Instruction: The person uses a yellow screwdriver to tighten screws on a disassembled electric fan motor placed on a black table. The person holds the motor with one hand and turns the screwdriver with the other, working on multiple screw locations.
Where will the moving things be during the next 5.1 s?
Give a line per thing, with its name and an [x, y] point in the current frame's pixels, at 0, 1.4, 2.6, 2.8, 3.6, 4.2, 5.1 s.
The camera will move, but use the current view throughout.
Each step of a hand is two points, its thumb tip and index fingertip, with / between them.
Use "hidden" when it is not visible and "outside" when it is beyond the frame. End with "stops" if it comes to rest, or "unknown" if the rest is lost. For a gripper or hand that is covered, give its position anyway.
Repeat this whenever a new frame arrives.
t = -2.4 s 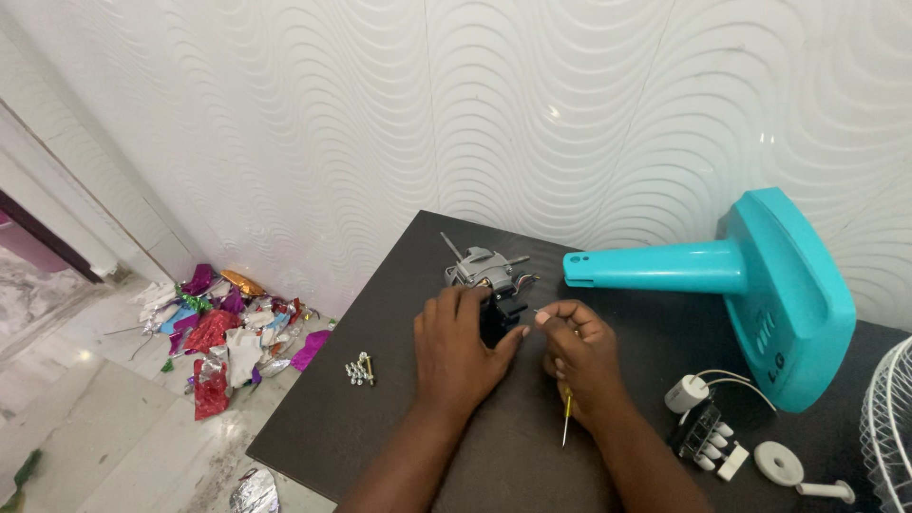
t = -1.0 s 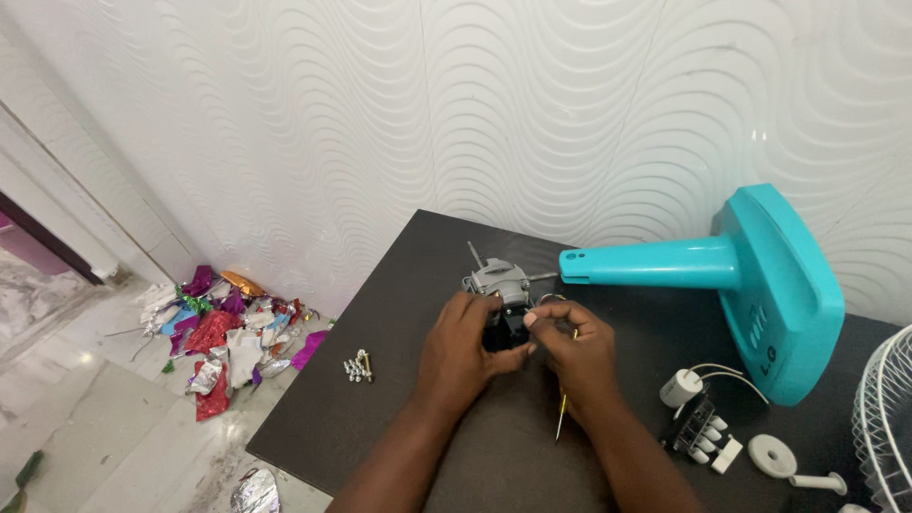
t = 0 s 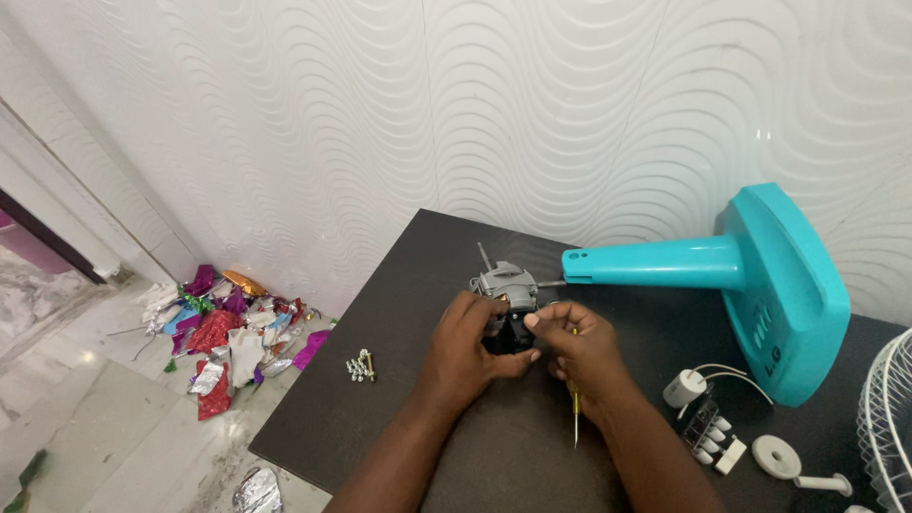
grey fan motor with black gearbox: [507, 295] [509, 295] [510, 294] [510, 294] [511, 295] [488, 279] [480, 274]
yellow screwdriver: [576, 399] [573, 413] [574, 415] [573, 415] [574, 416] [560, 353] [555, 299]
left hand: [536, 360]/[504, 307] [535, 361]/[507, 312] [534, 362]/[509, 311] [534, 361]/[509, 311] [536, 361]/[509, 310] [519, 329]/[481, 293] [514, 320]/[472, 291]
right hand: [530, 318]/[539, 322] [534, 318]/[540, 324] [533, 318]/[541, 325] [537, 318]/[542, 324] [540, 314]/[541, 318] [563, 324]/[585, 284] [554, 307]/[565, 291]

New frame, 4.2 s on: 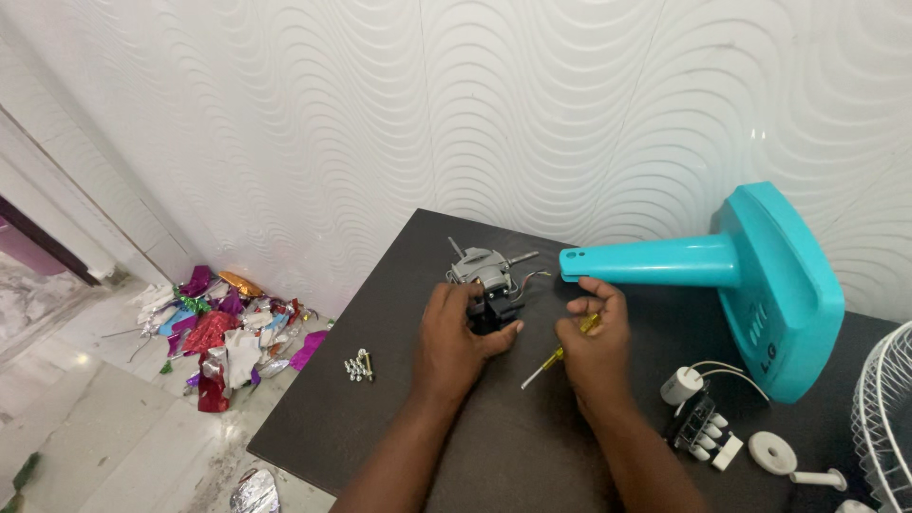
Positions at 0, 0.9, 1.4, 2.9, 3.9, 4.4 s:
yellow screwdriver: [559, 353] [553, 299] [535, 309] [531, 311] stops
right hand: [561, 324]/[583, 284] [552, 307]/[563, 291] [534, 317]/[545, 297] [536, 312]/[555, 288] [532, 324]/[539, 296] [531, 324]/[535, 299]

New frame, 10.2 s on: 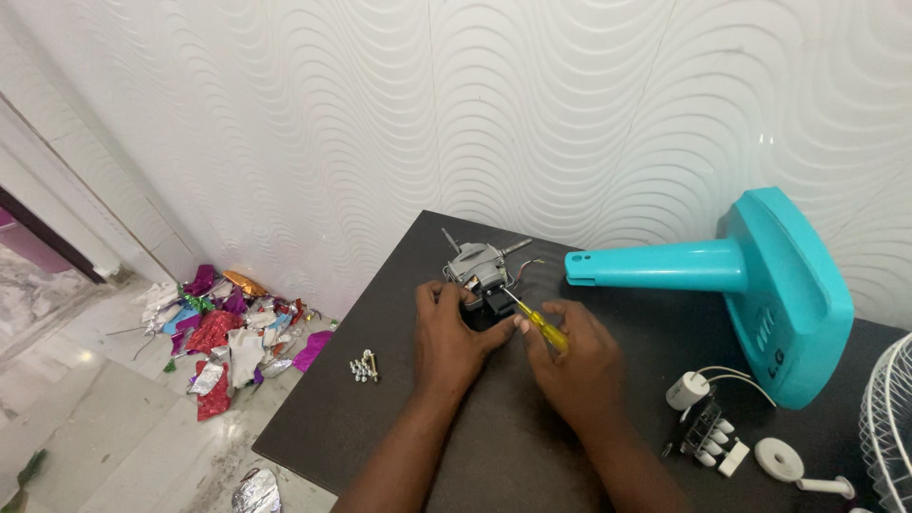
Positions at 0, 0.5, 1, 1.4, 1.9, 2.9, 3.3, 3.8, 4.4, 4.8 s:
right hand: [529, 329]/[551, 314] [538, 330]/[553, 313] [530, 324]/[552, 314] [533, 327]/[546, 315] [528, 323]/[548, 317] [526, 330]/[540, 325] [524, 331]/[539, 330] [524, 330]/[539, 329] [525, 327]/[533, 335] [522, 326]/[540, 327]

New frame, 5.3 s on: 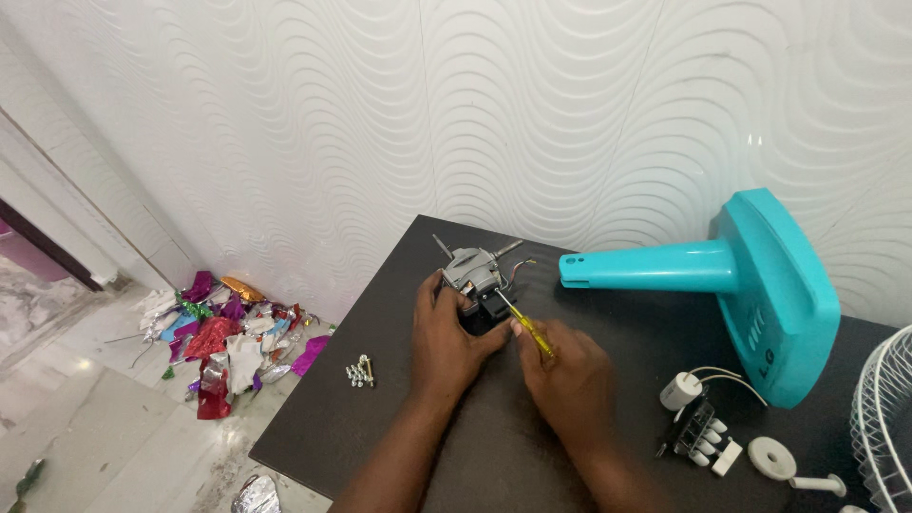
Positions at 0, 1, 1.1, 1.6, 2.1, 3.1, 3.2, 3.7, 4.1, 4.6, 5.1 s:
right hand: [517, 331]/[533, 336] [517, 326]/[532, 323] [517, 327]/[530, 321] [518, 331]/[533, 327] [520, 326]/[532, 332] [511, 337]/[523, 321] stops

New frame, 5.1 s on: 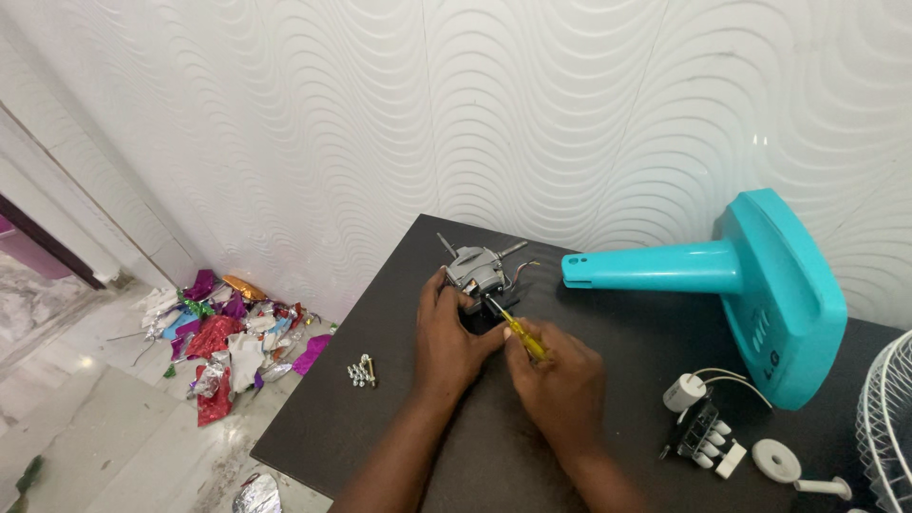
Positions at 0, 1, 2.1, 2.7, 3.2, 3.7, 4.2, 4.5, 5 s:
yellow screwdriver: [516, 326] [513, 330] [516, 329] [530, 325] [528, 323] [528, 323] [530, 325] stops
left hand: [507, 327]/[465, 306] [504, 327]/[466, 305] [507, 326]/[465, 311] [513, 325]/[468, 310] [514, 325]/[467, 310] [513, 325]/[468, 312] [513, 324]/[468, 310] [519, 326]/[471, 309] [518, 327]/[471, 287]

